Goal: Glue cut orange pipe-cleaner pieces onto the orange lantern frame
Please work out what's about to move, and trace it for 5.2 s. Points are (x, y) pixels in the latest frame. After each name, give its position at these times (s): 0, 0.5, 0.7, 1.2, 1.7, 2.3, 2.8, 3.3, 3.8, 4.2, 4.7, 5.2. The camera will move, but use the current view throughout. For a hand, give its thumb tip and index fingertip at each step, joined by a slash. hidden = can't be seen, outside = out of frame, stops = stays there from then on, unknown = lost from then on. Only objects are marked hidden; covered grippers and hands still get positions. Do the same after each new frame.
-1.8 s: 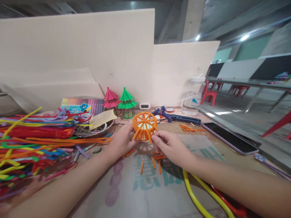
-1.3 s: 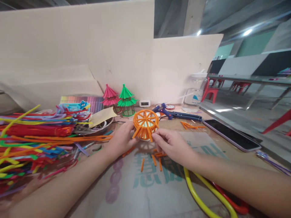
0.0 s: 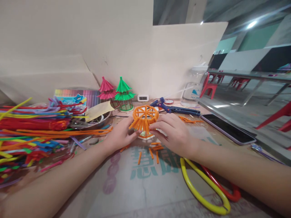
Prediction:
right hand: (152, 130)/(151, 130) (151, 133)/(149, 129) (152, 133)/(150, 129) (152, 131)/(151, 127) (151, 130)/(150, 129) (151, 131)/(152, 126) (151, 130)/(152, 128) (160, 120)/(164, 126) (154, 130)/(144, 121) (154, 130)/(148, 120) (149, 132)/(153, 129) (155, 132)/(162, 138)

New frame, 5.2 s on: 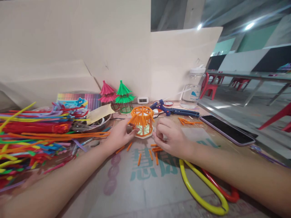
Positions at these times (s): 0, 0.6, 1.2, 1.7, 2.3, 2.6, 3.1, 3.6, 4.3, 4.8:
orange pipe-cleaner lantern frame: (142, 122) (138, 120) (138, 120) (137, 119) (135, 119) (137, 117) stops
blue hot glue gun: (160, 106) (160, 106) (158, 105) (165, 101) (174, 114) (171, 120) (169, 125) stops
left hand: (138, 129)/(137, 122) (135, 126)/(132, 126) (134, 125)/(132, 124) (133, 124)/(131, 123) (132, 124)/(131, 118) stops
right hand: (154, 134)/(161, 140) (159, 119)/(164, 125) (160, 111)/(161, 108) (161, 107)/(160, 109) (166, 120)/(162, 118) (165, 126)/(167, 127) (162, 130)/(166, 128) stops

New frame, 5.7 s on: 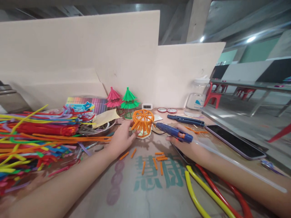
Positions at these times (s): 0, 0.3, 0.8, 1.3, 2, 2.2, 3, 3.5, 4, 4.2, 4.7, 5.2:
blue hot glue gun: (174, 132) (174, 132) (175, 132) (175, 132) (175, 131) (175, 131) (176, 116) (161, 113) (163, 114) stops
short orange pipe-cleaner piece: (159, 153) (159, 153) (159, 153) (159, 153) (159, 153) (159, 153) (159, 153) (159, 153) (159, 153) (159, 154) (159, 133) (155, 125)
left hand: (138, 131)/(135, 123) (139, 131)/(135, 123) (138, 131)/(136, 123) (138, 132)/(137, 124) (138, 132)/(137, 124) (139, 131)/(137, 124) (137, 130)/(135, 130) (139, 131)/(137, 129) (140, 131)/(137, 129) (139, 131)/(136, 129) (139, 132)/(136, 127) (141, 133)/(138, 123)
right hand: (166, 137)/(171, 136) (167, 137)/(172, 137) (168, 137)/(169, 136) (168, 137)/(171, 132) (167, 137)/(169, 131) (167, 137)/(169, 131) (171, 119)/(170, 126) (160, 116)/(162, 117) (169, 131)/(168, 134) (161, 150)/(160, 153) (162, 133)/(161, 132) (158, 126)/(159, 132)

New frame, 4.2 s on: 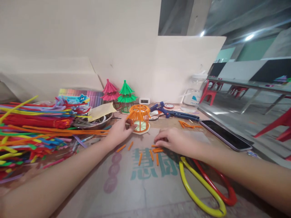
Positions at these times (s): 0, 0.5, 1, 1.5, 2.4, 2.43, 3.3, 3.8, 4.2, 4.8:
short orange pipe-cleaner piece: (156, 146) (156, 126) (153, 118) (154, 119) (153, 120) (153, 120) (154, 120) hidden hidden hidden
left hand: (136, 125)/(133, 123) (136, 126)/(133, 121) (138, 127)/(135, 117) (138, 127)/(135, 119) (138, 128)/(136, 119) (138, 128)/(136, 119) (139, 128)/(138, 119) (138, 129)/(137, 121) (138, 129)/(138, 123) (139, 130)/(136, 123)
right hand: (157, 143)/(156, 146) (159, 126)/(158, 125) (155, 119)/(156, 125) (156, 124)/(160, 130) (156, 119)/(157, 126) (156, 119)/(157, 127) (152, 125)/(158, 130) (155, 131)/(151, 120) (157, 129)/(152, 118) (162, 119)/(161, 122)

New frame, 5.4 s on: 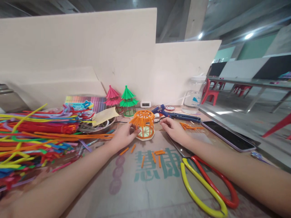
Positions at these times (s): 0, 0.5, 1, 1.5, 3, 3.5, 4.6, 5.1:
orange pipe-cleaner lantern frame: (145, 125) (144, 125) (143, 121) (144, 122) (141, 120) stops
blue hot glue gun: (161, 110) (161, 110) (161, 110) (161, 110) (177, 122) (171, 131) stops
right hand: (162, 124)/(160, 125) (162, 125)/(160, 126) (152, 133)/(154, 142) (156, 125)/(162, 137) (169, 127)/(169, 127) (163, 138)/(168, 134) (163, 138)/(166, 133) (162, 137)/(165, 132)

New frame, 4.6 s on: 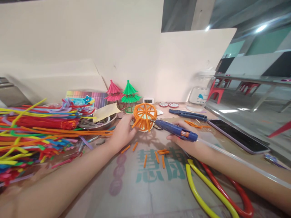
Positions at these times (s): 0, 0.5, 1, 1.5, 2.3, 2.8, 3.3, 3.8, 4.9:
blue hot glue gun: (175, 130) (175, 130) (175, 129) (175, 129) (174, 130) (175, 130) (176, 129) (174, 130) (162, 107)
left hand: (138, 126)/(139, 120) (139, 125)/(139, 119) (140, 125)/(138, 117) (142, 125)/(138, 115) (140, 126)/(138, 117) (139, 126)/(140, 117) (139, 126)/(140, 118) (140, 126)/(138, 116) (141, 126)/(138, 126)
right hand: (167, 136)/(170, 131) (166, 135)/(169, 131) (166, 136)/(169, 132) (167, 135)/(170, 128) (166, 135)/(169, 128) (166, 135)/(169, 129) (166, 135)/(170, 129) (166, 135)/(169, 130) (161, 112)/(164, 112)

